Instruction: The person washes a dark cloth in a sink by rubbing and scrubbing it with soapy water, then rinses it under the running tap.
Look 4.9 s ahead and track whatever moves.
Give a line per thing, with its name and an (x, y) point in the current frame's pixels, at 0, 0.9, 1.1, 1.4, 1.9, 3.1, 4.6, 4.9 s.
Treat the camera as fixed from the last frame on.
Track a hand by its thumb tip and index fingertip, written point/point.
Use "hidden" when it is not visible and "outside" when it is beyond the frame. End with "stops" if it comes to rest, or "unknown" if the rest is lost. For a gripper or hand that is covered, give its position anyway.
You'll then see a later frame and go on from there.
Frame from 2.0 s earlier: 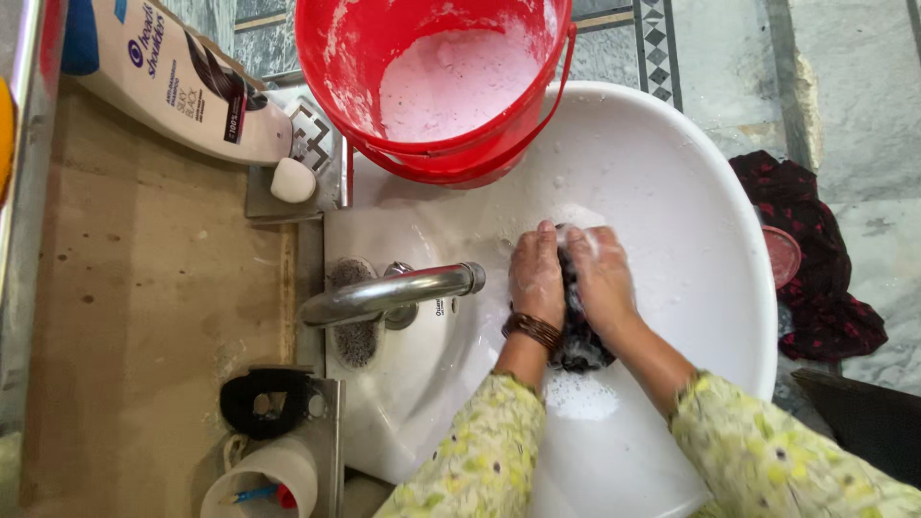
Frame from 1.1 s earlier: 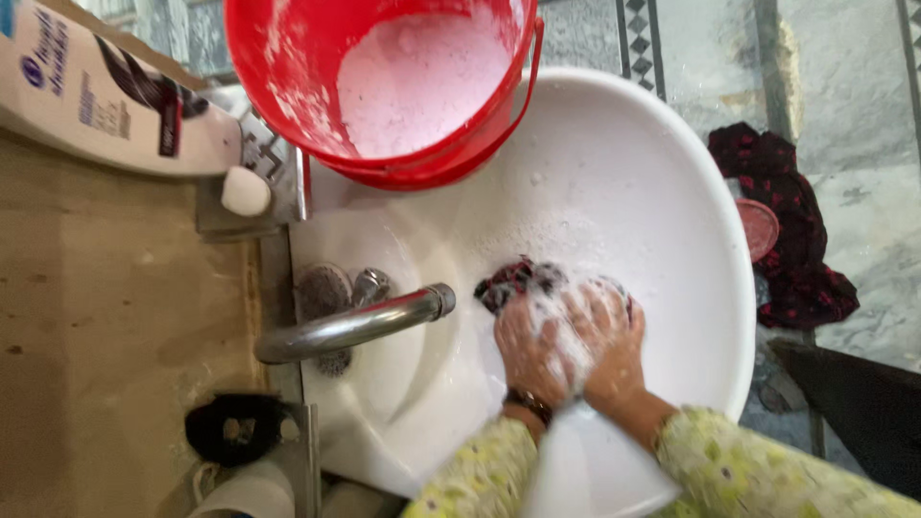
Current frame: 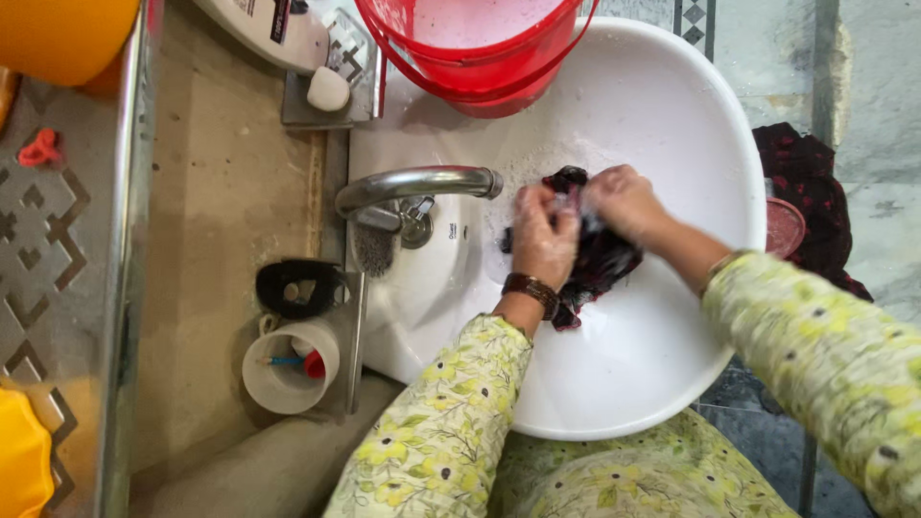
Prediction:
dark cloth with red pattern: (587, 252) (581, 278) (582, 243) (572, 208) (555, 217) (577, 244) (563, 222) (576, 272)
left hand: (572, 212)/(556, 195) (563, 206)/(553, 220) (562, 179)/(555, 193) (608, 245)/(603, 229) (577, 267)/(567, 237) (575, 236)/(558, 202) (489, 205)/(478, 208) (500, 223)/(480, 216)
right hand: (584, 193)/(589, 187) (570, 229)/(566, 211) (583, 155)/(582, 162) (599, 154)/(587, 165) (562, 261)/(565, 220) (584, 226)/(580, 195) (618, 150)/(630, 155) (656, 102)/(652, 122)

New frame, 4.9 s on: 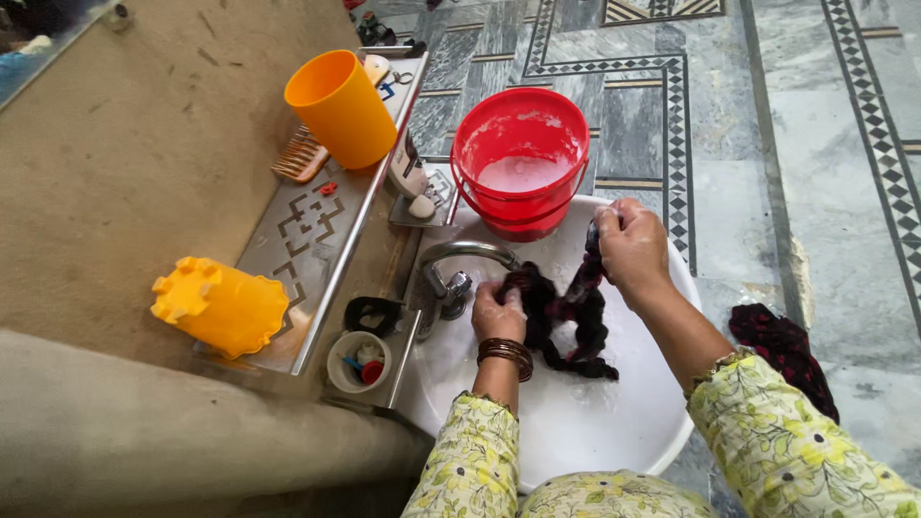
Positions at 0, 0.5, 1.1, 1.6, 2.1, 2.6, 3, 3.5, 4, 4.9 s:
dark cloth with red pattern: (558, 314) (551, 284) stops
chrome tap knob: (458, 289) (458, 289) (458, 289) (482, 274) (487, 276) (475, 275) (475, 276) (472, 276) stops
left hand: (514, 286)/(502, 281) (522, 281)/(528, 267) (502, 273)/(498, 263) (493, 293)/(494, 285) (487, 286)/(492, 286) (481, 282)/(496, 290) (480, 289)/(490, 293) (479, 287)/(493, 293) (545, 255)/(549, 259) (553, 256)/(558, 260)
right hand: (600, 218)/(602, 230) (552, 273)/(544, 271) (505, 261)/(503, 269) (474, 251)/(489, 272) (479, 259)/(484, 269) (468, 261)/(464, 265) (476, 264)/(479, 272) (474, 261)/(474, 272) (552, 265)/(553, 262) (560, 246)/(557, 263)

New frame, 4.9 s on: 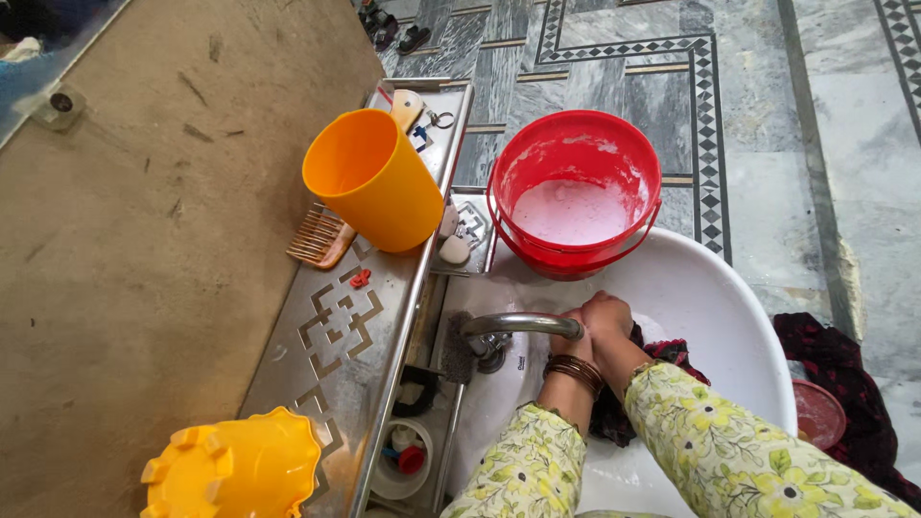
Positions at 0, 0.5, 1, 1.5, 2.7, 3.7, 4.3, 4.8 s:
dark cloth with red pattern: (633, 386) (633, 386) (633, 386) (633, 386) (648, 402) (643, 437) (658, 471) (653, 479)
left hand: (583, 303)/(588, 306) (571, 314)/(584, 313) (561, 307)/(585, 298) (567, 321)/(577, 316) (566, 324)/(585, 321) (565, 352)/(567, 354) (590, 376)/(579, 358) (586, 381)/(579, 363)
right hand: (593, 294)/(589, 312) (578, 331)/(569, 328) (578, 307)/(565, 318) (592, 329)/(579, 333) (590, 345)/(599, 336) (595, 370)/(590, 337) (601, 371)/(597, 358) (601, 353)/(598, 352)

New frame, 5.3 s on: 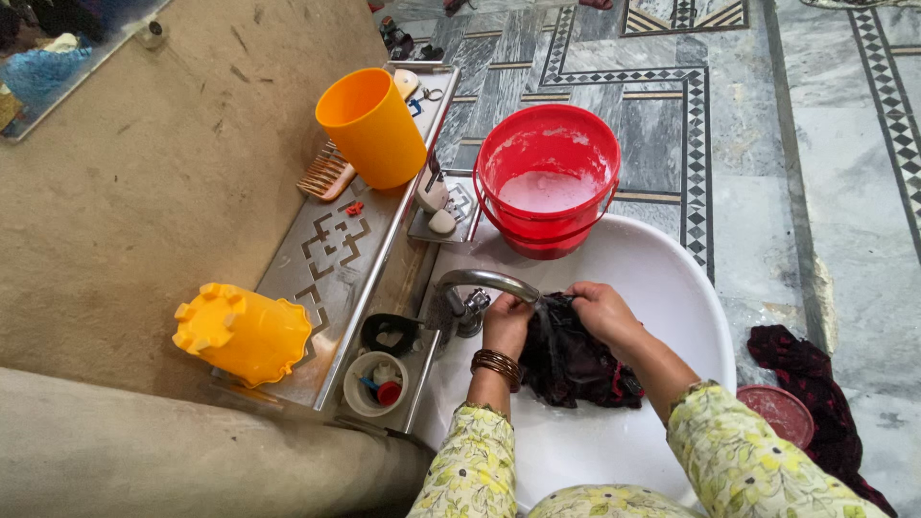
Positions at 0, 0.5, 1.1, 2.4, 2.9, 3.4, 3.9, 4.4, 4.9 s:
dark cloth with red pattern: (576, 357) (567, 358) (566, 358) (566, 357) (555, 350) (561, 351) (572, 365) stops
left hand: (532, 304)/(535, 298) (520, 292)/(530, 297) (573, 349)/(566, 314) (544, 309)/(549, 291) (512, 280)/(529, 277) (580, 305)/(578, 319) (548, 295)/(558, 305) (535, 294)/(537, 305) (550, 318)/(546, 303)
right hand: (575, 306)/(562, 302) (579, 312)/(579, 303) (561, 294)/(559, 303) (555, 331)/(554, 318) (555, 313)/(555, 317) (567, 293)/(553, 302) (552, 305)/(541, 307) (560, 287)/(547, 301) (554, 306)/(557, 302)

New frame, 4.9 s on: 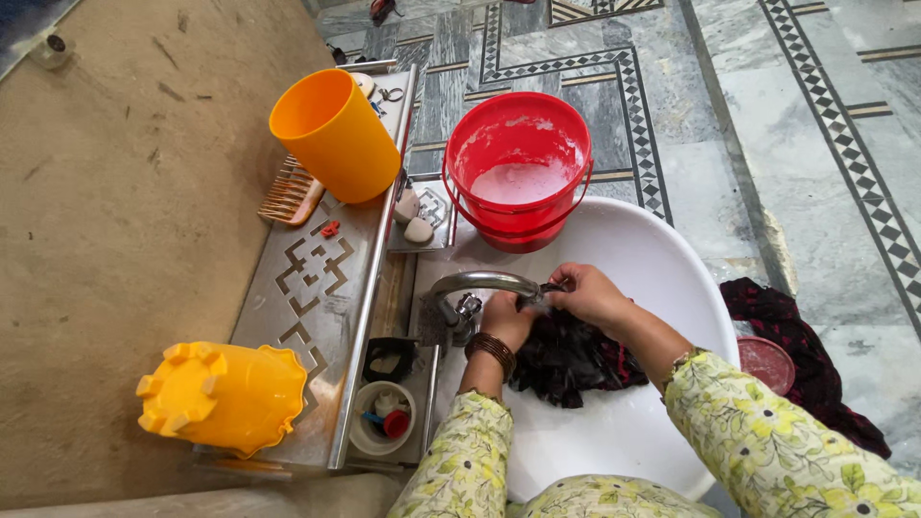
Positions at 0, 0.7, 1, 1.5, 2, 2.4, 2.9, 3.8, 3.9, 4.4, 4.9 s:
dark cloth with red pattern: (573, 354) (570, 347) (569, 348) (570, 345) (574, 353) (570, 340) (571, 334) (584, 365) (578, 361) (579, 356) (591, 356)
left hand: (544, 313)/(536, 297) (543, 288)/(535, 285) (545, 302)/(538, 295) (543, 297)/(523, 276) (546, 302)/(531, 280) (545, 306)/(516, 275) (527, 304)/(512, 279) (529, 292)/(532, 301) (540, 295)/(540, 302) (553, 315)/(547, 307) (541, 333)/(501, 317)
right hand: (545, 299)/(548, 293) (570, 291)/(557, 292) (569, 280)/(564, 289) (568, 288)/(572, 296) (556, 334)/(569, 313) (597, 273)/(585, 268) (585, 265)/(573, 265) (546, 294)/(535, 304) (554, 282)/(545, 298) (554, 311)/(551, 304) (557, 323)/(541, 313)

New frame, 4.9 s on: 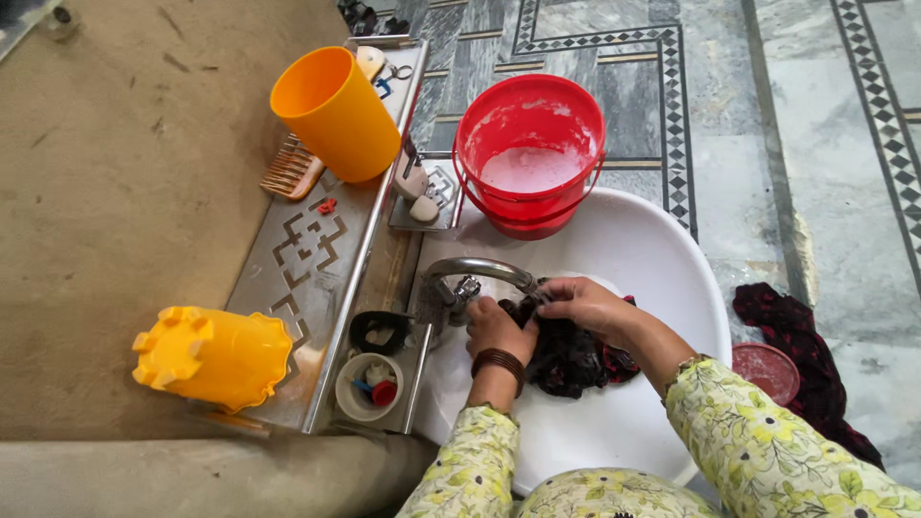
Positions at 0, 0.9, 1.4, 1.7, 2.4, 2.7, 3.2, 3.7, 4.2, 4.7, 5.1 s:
left hand: (528, 321)/(492, 301) (523, 274)/(524, 276) (545, 279)/(544, 294) (535, 279)/(540, 286) (539, 284)/(538, 283) (510, 271)/(510, 266) (535, 273)/(536, 286) (544, 279)/(543, 294) (551, 292)/(547, 290) (532, 287)/(534, 287) (513, 274)/(526, 283)
right hand: (542, 313)/(530, 302) (563, 276)/(558, 293) (540, 278)/(545, 287) (541, 275)/(535, 293) (545, 285)/(549, 288) (560, 312)/(561, 316) (539, 285)/(531, 297) (550, 262)/(539, 278) (555, 294)/(550, 285) (554, 307)/(568, 298) (555, 308)/(553, 313)

